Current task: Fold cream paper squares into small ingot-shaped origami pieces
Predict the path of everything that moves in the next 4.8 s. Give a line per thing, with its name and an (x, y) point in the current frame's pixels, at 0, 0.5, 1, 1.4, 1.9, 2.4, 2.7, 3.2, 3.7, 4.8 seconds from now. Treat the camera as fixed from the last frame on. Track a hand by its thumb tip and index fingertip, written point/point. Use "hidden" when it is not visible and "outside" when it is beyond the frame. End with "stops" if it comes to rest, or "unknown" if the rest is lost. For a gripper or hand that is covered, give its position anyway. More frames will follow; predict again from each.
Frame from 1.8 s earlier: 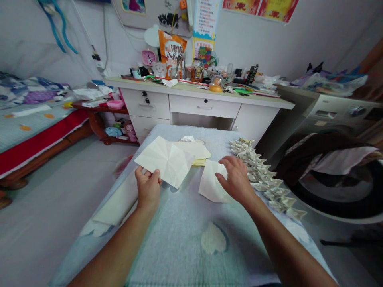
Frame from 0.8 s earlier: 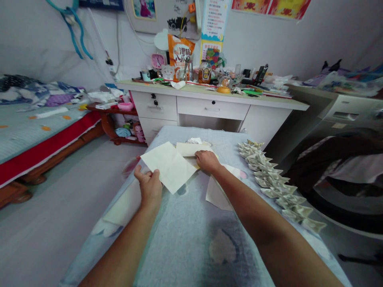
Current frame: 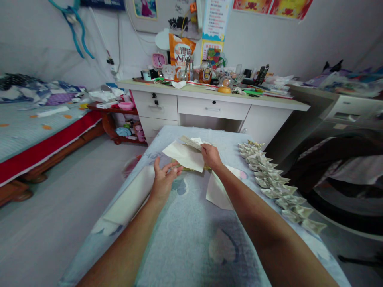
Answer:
stiff cream rectangular card: (192, 143) (191, 151) (194, 152) stops
cream origami paper square: (220, 191) (220, 191) (223, 186) (224, 184) (218, 195) (215, 196) (214, 196) (215, 197) (214, 192) (213, 194)
left hand: (177, 168)/(162, 157) (178, 172)/(174, 164) (191, 183)/(191, 179) (202, 206)/(210, 189) (200, 203)/(211, 203) (202, 200)/(198, 173) (200, 200)/(203, 180) (199, 201)/(205, 191) (213, 224)/(221, 206) (211, 214)/(219, 213)
right hand: (203, 149)/(199, 148) (205, 156)/(202, 156) (221, 215)/(217, 186) (222, 204)/(220, 207) (229, 219)/(221, 193) (224, 200)/(226, 183) (224, 198)/(229, 180) (224, 198)/(228, 182) (224, 197)/(228, 181) (217, 190)/(217, 185)

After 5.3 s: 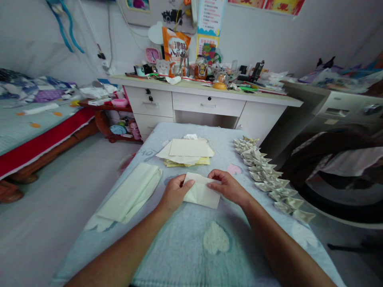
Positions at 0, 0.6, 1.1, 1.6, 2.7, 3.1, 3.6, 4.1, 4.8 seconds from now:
left hand: (195, 182)/(196, 179) (192, 179)/(192, 182) (194, 179)/(193, 185) (191, 178)/(189, 185) (193, 180)/(187, 189) (193, 180)/(188, 189) (192, 182)/(189, 188) (193, 186)/(196, 185) (196, 205)/(198, 190)
right hand: (208, 185)/(210, 184) (207, 187)/(208, 193) (209, 190)/(212, 196) (210, 189)/(213, 196) (215, 181)/(218, 186) (215, 182)/(218, 187) (213, 183)/(215, 177) (213, 187)/(208, 189) (198, 200)/(208, 189)

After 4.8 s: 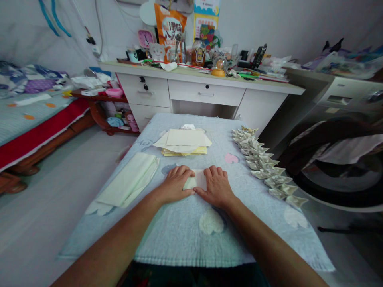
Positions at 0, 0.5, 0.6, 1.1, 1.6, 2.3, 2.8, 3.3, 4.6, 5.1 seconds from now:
cream origami paper square: (197, 180) (200, 181) (200, 181) (202, 181) (200, 184) (199, 170) (194, 167) (199, 173) stops
left hand: (193, 192)/(195, 178) (189, 194)/(195, 178) (188, 194)/(195, 178) (187, 195)/(195, 178) (189, 193)/(195, 173) (195, 175)/(189, 161) (191, 171)/(183, 156) (191, 178)/(192, 159) (193, 183)/(193, 181) (193, 182)/(193, 181)
right hand: (195, 187)/(205, 177) (201, 194)/(209, 166) (206, 195)/(213, 164) (223, 190)/(219, 163) (208, 178)/(209, 174) (212, 169)/(214, 166) (209, 193)/(194, 174) (205, 192)/(198, 187) (205, 181)/(209, 185) (206, 181)/(210, 184)

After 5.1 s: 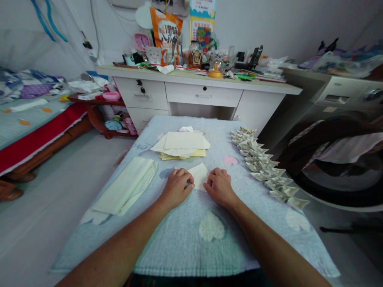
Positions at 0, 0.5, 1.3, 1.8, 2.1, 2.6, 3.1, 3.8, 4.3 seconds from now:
cream origami paper square: (199, 176) (198, 176) (199, 177) (200, 176) (200, 174) (203, 172) (201, 181) (204, 192) (204, 194)
left hand: (192, 185)/(192, 185) (192, 186)/(192, 185) (190, 185)/(192, 173) (191, 185)/(193, 161) (191, 184)/(185, 157) (195, 176)/(197, 176) (195, 178)/(193, 180) (196, 190)/(198, 177) (196, 192)/(199, 187)
right hand: (206, 184)/(209, 188) (206, 186)/(205, 183) (211, 192)/(209, 165) (207, 185)/(211, 159) (205, 182)/(210, 159) (203, 178)/(204, 163) (209, 173)/(211, 164) (210, 180)/(208, 172) (210, 186)/(202, 183)

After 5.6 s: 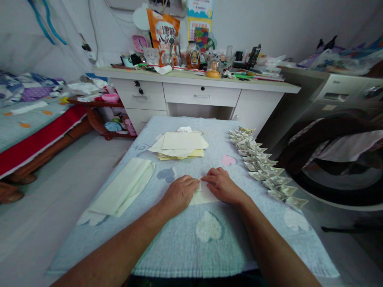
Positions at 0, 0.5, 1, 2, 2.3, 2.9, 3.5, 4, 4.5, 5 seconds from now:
left hand: (195, 190)/(199, 192) (196, 190)/(199, 191) (194, 191)/(198, 193) (194, 193)/(197, 192) (195, 192)/(197, 192) (196, 193)/(199, 192) (193, 192)/(199, 192) (194, 195)/(198, 193) (188, 197)/(187, 201) (188, 197)/(186, 201)
right hand: (208, 185)/(199, 180) (204, 185)/(197, 178) (203, 186)/(196, 179) (206, 185)/(200, 176) (207, 185)/(199, 176) (205, 186)/(197, 179) (206, 183)/(201, 172) (202, 185)/(197, 186) (197, 189)/(197, 183) (200, 194)/(196, 175)

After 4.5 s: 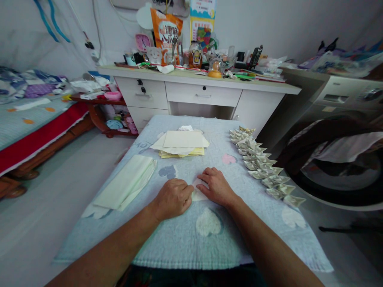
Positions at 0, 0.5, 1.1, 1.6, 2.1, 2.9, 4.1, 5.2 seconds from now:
cream origami paper square: (198, 192) (198, 189) (202, 190) (205, 189) (208, 188) (204, 192) (201, 193) (201, 194)
left hand: (189, 194)/(188, 197) (189, 193)/(187, 197) (195, 188)/(202, 184) (196, 188)/(203, 185) (197, 190)/(204, 187) (197, 189)/(203, 186) (196, 188)/(203, 185) (197, 188)/(205, 182)
right hand: (198, 187)/(197, 180) (201, 191)/(197, 173) (207, 184)/(203, 169) (211, 179)/(213, 173) (210, 178)/(212, 170) (210, 182)/(203, 179) (210, 190)/(202, 186) (210, 193)/(203, 189)

